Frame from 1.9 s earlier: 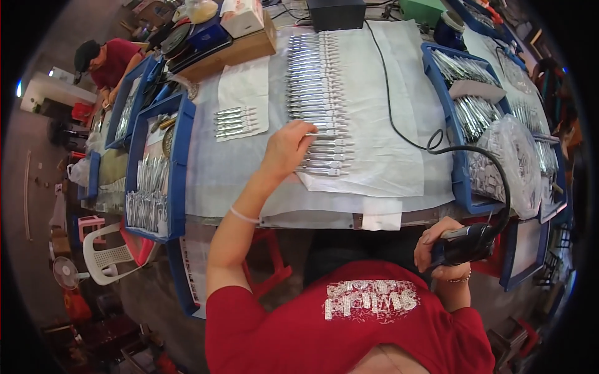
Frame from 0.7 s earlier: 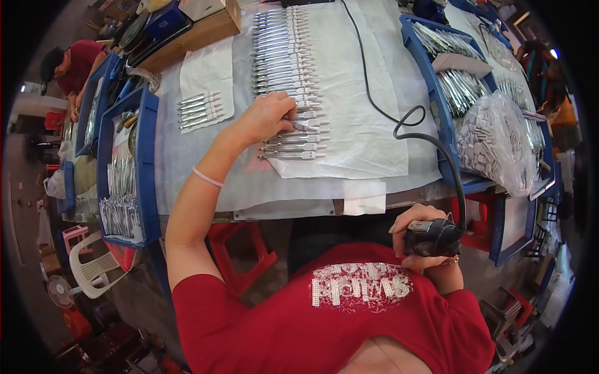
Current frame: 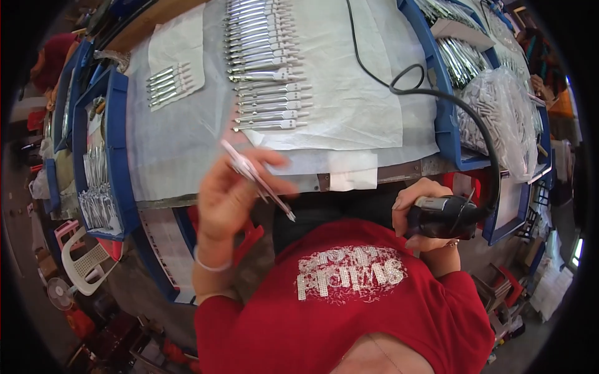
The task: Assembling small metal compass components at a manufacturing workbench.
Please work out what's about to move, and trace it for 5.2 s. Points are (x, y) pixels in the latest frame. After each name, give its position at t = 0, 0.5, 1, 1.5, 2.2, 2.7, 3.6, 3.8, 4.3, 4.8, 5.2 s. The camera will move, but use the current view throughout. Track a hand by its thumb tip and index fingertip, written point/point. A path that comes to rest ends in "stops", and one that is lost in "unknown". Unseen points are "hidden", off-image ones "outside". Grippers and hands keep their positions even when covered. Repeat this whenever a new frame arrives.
black and blue corded electric screwdriver: (440, 218) (410, 184) (399, 194) (398, 186) (399, 173) (389, 223) (378, 218) (371, 220) (366, 216) (379, 220) (381, 217)
silver drawing compass with white head: (259, 181) (347, 213) (349, 209) (348, 199) stops
left hand: (254, 176)/(264, 159) (349, 210)/(358, 212) (342, 189)/(363, 199) (345, 191)/(361, 201) (356, 196)/(367, 199) (359, 198)/(369, 198) (359, 198)/(370, 200) (360, 198)/(370, 200) (359, 201)/(369, 204) stops
right hand: (402, 249)/(398, 205) (385, 211)/(384, 177) (376, 218)/(374, 187) (372, 211)/(368, 177) (373, 198)/(374, 164) (379, 264)/(402, 233) (366, 263)/(386, 221) (354, 261)/(377, 223) (350, 249)/(371, 217) (370, 265)/(387, 216) (367, 260)/(384, 216)

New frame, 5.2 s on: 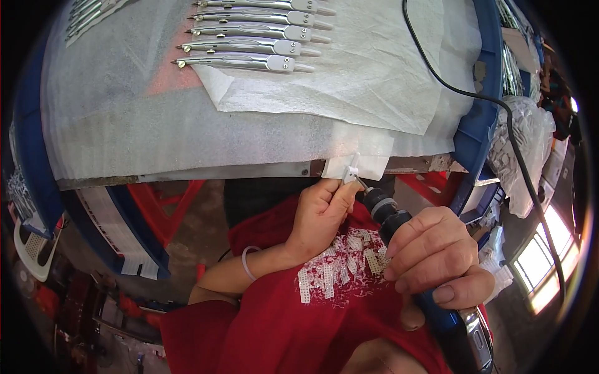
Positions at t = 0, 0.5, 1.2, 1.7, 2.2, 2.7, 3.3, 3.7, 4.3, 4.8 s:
black and blue corded electric screwdriver: (426, 280) (423, 277) (425, 285) (419, 289) (429, 289) (429, 295) (444, 170) (506, 237) (482, 209) (481, 224)
silver drawing compass with white head: (344, 188) (344, 188) (344, 188) (344, 188) (343, 187) (342, 187) (348, 218) (137, 20) outside hidden
left hand: (352, 186)/(360, 192) (354, 186)/(360, 193) (352, 185)/(360, 192) (350, 185)/(360, 190) (352, 185)/(360, 192) (350, 185)/(357, 196) (349, 186)/(370, 221) (131, 7)/outside outside outside
right hand: (393, 326)/(441, 298) (395, 311)/(430, 284) (391, 326)/(438, 300) (383, 322)/(426, 294) (394, 326)/(445, 297) (393, 324)/(439, 290) (416, 211)/(391, 157) (476, 271)/(480, 199) (442, 249)/(446, 188) (435, 261)/(443, 199)

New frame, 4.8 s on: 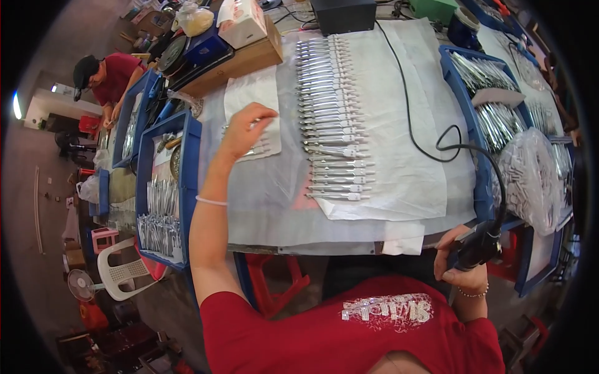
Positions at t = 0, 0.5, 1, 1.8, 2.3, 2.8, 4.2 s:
black and blue corded electric screwdriver: (474, 249) (467, 266) (472, 275) (448, 250) (446, 245) (440, 247) (421, 282)
silver drawing compass with white head: (336, 151) (338, 154) (334, 147) (391, 266) (396, 264) stops
left hand: (270, 123)/(275, 117) (338, 158)/(340, 148) (336, 154)/(336, 146) (389, 250)/(403, 261) (390, 252)/(406, 262) (391, 250)/(405, 262) (401, 259)/(411, 261)
right hand: (442, 280)/(442, 244) (436, 298)/(437, 265) (439, 301)/(441, 264) (424, 271)/(429, 246) (425, 262)/(428, 240) (414, 265)/(419, 240) (411, 318)/(426, 283)

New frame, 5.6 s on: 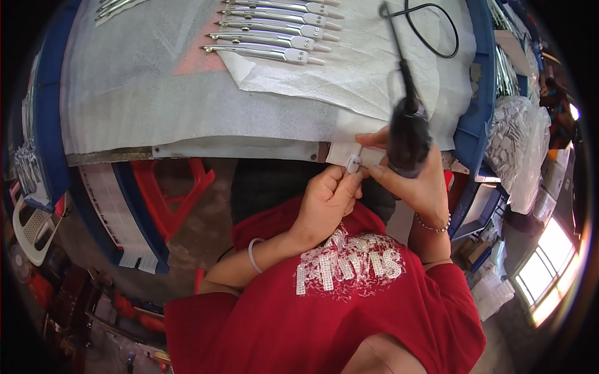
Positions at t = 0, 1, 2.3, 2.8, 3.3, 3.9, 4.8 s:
black and blue corded electric screwdriver: (408, 140) (423, 253) (428, 255) (424, 253) (423, 245) (429, 256) hidden
right hand: (378, 168)/(382, 131) (401, 302)/(436, 279) (399, 308)/(446, 270) (397, 304)/(440, 267) (403, 274)/(426, 253) (403, 293)/(437, 264) unknown

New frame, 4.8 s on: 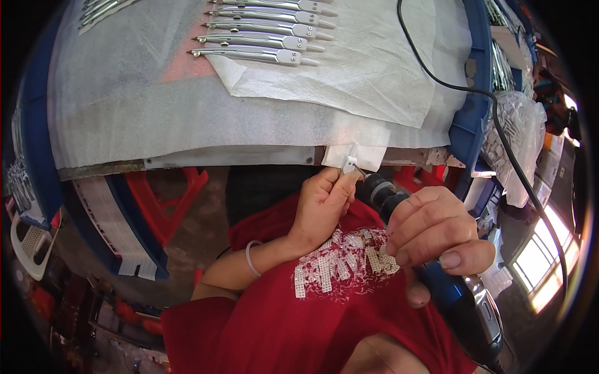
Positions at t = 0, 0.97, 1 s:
black and blue corded electric screwdriver: hidden (455, 52) (435, 36)
left hand: (352, 176)/(361, 183) (345, 167)/(364, 176) (344, 166)/(365, 175)

